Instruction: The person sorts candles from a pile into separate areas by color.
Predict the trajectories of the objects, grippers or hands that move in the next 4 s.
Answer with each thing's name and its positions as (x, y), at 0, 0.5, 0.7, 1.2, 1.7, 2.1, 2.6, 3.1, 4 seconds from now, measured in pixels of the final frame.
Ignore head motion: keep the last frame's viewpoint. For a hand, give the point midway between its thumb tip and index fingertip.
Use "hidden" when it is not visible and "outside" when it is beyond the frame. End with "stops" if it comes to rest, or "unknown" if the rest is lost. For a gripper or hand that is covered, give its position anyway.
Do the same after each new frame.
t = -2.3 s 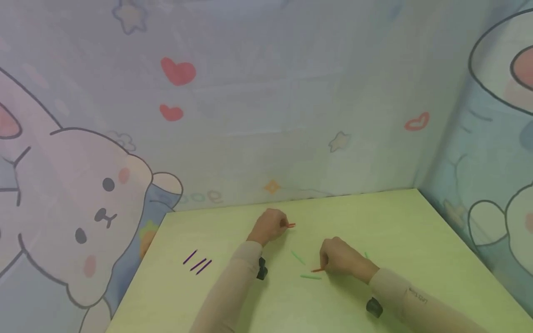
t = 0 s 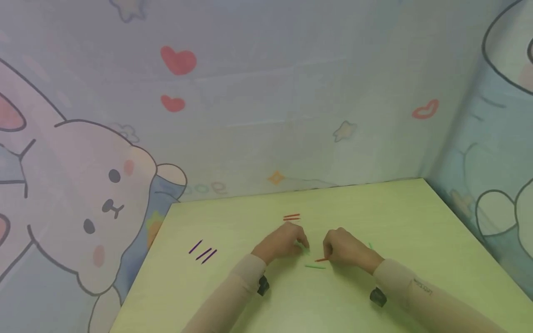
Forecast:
red candle: (322, 260) (322, 260) (322, 260) (320, 255) (313, 228) (306, 216) (301, 206) (297, 206) (292, 210)
green candle: (303, 248) (297, 256) (294, 257) stops
left hand: (299, 243) (292, 251) (289, 252) (287, 251) stops
right hand: (324, 253) (323, 253) (323, 253) (320, 248) (313, 224) (307, 213) (302, 205) (298, 204) (292, 208)

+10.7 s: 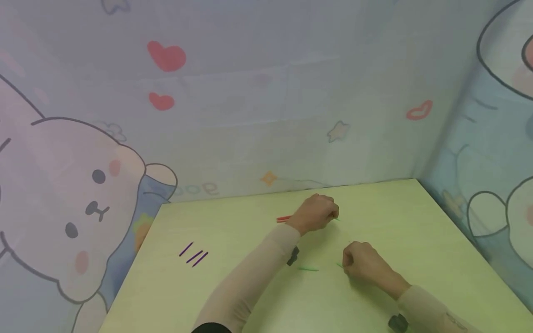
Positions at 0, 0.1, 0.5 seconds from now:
green candle: hidden (337, 219) (349, 218)

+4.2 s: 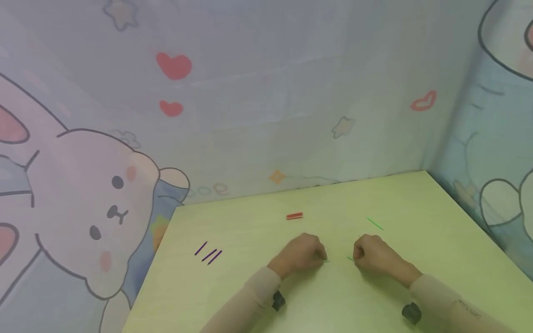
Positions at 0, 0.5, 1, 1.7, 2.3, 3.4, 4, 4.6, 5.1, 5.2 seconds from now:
green candle: (352, 259) (351, 257) (353, 244) (366, 217) (380, 211) (378, 220) hidden hidden hidden hidden
right hand: (351, 257) (350, 252) (350, 238) (362, 217) (376, 212) (375, 217) (363, 214) (351, 217) (346, 227) (344, 229)

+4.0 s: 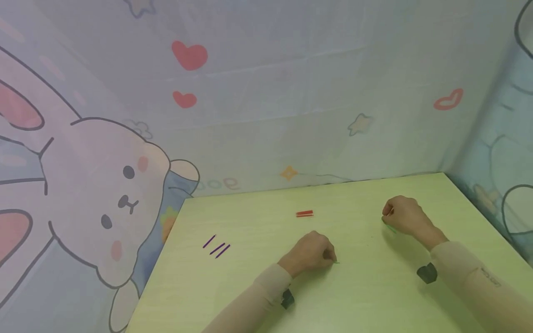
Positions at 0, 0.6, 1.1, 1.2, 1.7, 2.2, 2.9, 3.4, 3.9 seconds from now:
green candle: (335, 262) (334, 262) (334, 261) (334, 261) (336, 261) (337, 262) (336, 261) (336, 261) (341, 247)
left hand: (326, 254) (326, 254) (326, 253) (326, 253) (326, 254) (327, 254) (327, 254) (328, 254) (332, 242)
right hand: (377, 215) (364, 218) (359, 229) (357, 231) (348, 245) (339, 264) (343, 290) stops

